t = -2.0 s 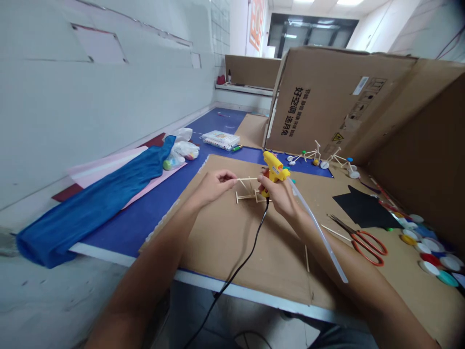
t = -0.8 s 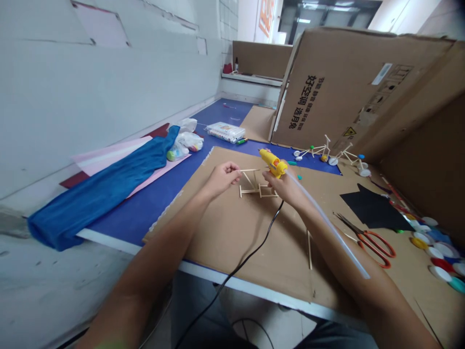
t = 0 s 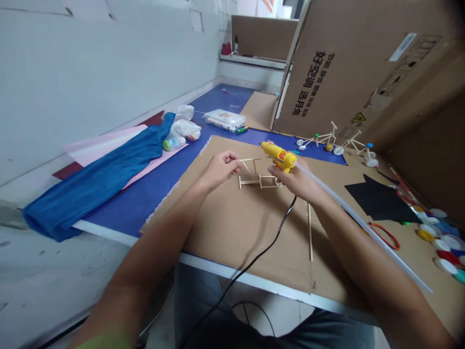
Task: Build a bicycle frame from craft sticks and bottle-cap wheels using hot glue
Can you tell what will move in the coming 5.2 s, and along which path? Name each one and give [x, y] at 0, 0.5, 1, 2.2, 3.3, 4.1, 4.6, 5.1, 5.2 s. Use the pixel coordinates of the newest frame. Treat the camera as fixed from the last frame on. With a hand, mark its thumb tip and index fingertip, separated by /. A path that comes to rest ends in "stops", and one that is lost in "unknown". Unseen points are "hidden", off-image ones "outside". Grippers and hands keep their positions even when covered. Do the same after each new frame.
yellow hot glue gun: [280, 157] [278, 163] [263, 177] [260, 176] [261, 174] stops
right hand: [269, 167]/[274, 169] [271, 173]/[274, 178] [261, 186]/[264, 189] [259, 184]/[262, 186] [259, 181]/[264, 185] stops

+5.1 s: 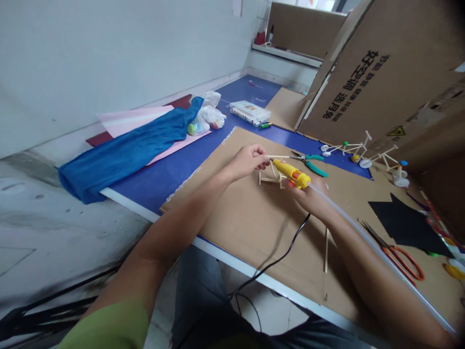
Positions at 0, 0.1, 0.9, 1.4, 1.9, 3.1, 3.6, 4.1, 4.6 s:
yellow hot glue gun: [292, 174] [294, 174] [312, 171] [311, 169] [311, 169] [271, 213] [267, 219] stops
right hand: [286, 181]/[289, 187] [286, 181]/[289, 188] [298, 179]/[296, 179] [298, 176]/[295, 178] [298, 176]/[296, 181] [276, 221]/[272, 212] [290, 174]/[289, 174] [289, 161]/[285, 156] [290, 160]/[286, 160]

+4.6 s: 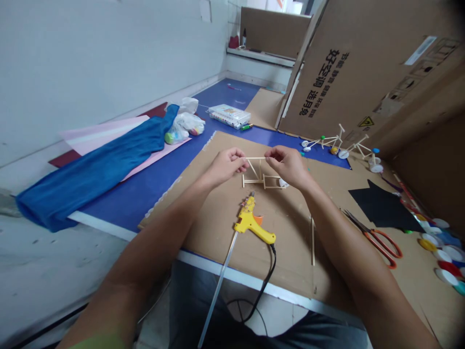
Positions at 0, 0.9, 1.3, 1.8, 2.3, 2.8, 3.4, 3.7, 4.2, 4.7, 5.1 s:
left hand: [246, 161]/[244, 161] [244, 158]/[244, 160] [243, 158]/[245, 160] [243, 159]/[244, 161] [243, 159]/[245, 161] [243, 159]/[244, 161] [244, 159]/[244, 161] [243, 159]/[244, 160] [238, 155]/[239, 158] [225, 152]/[225, 152] [227, 187]/[222, 191]
right hand: [269, 159]/[265, 160] [269, 159]/[265, 159] [268, 159]/[265, 160] [267, 159]/[265, 160] [267, 159]/[265, 160] [267, 158]/[264, 159] [267, 158]/[265, 159] [267, 159]/[265, 160] [283, 145]/[281, 148] [324, 146]/[317, 149] [265, 240]/[267, 227]

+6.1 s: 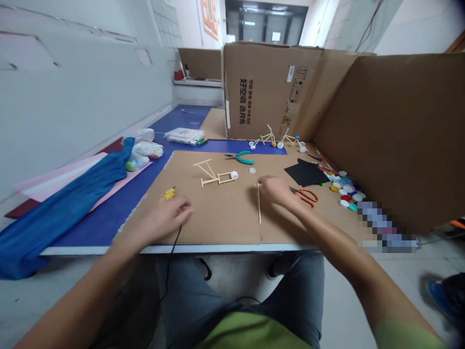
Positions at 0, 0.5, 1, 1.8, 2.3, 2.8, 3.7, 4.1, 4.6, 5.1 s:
orange-handled scissors: [304, 195] [304, 195] [304, 195] [304, 195] [296, 193] [276, 179] [268, 193] stops
short wooden stick: [277, 192] [271, 190] [261, 176] [265, 188] [256, 183] [253, 179] [256, 181] stops
long wooden stick: [259, 204] [262, 203] [249, 197] [257, 203] stops
left hand: [190, 213]/[189, 212] [265, 209]/[264, 203] [247, 202]/[249, 199] [261, 189]/[261, 193] [254, 187]/[257, 187] [253, 183]/[256, 184] stops
right hand: [262, 188]/[260, 189] [281, 193]/[276, 193] [270, 181]/[265, 180] [276, 188]/[275, 188] [303, 196]/[299, 197] [274, 183]/[272, 176] [261, 195]/[264, 192] stops

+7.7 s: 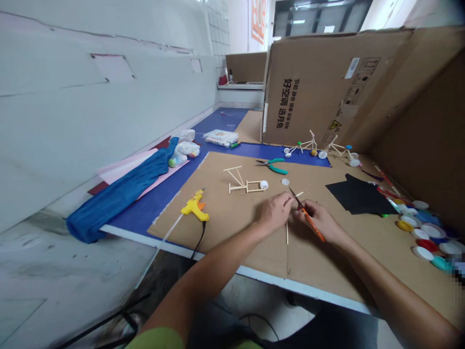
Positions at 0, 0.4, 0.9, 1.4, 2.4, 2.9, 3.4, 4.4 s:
left hand: [291, 200]/[294, 204] [291, 201]/[294, 205] [295, 200]/[293, 207] [294, 203]/[293, 202] [292, 211]/[293, 190] [291, 201]/[294, 204] stops

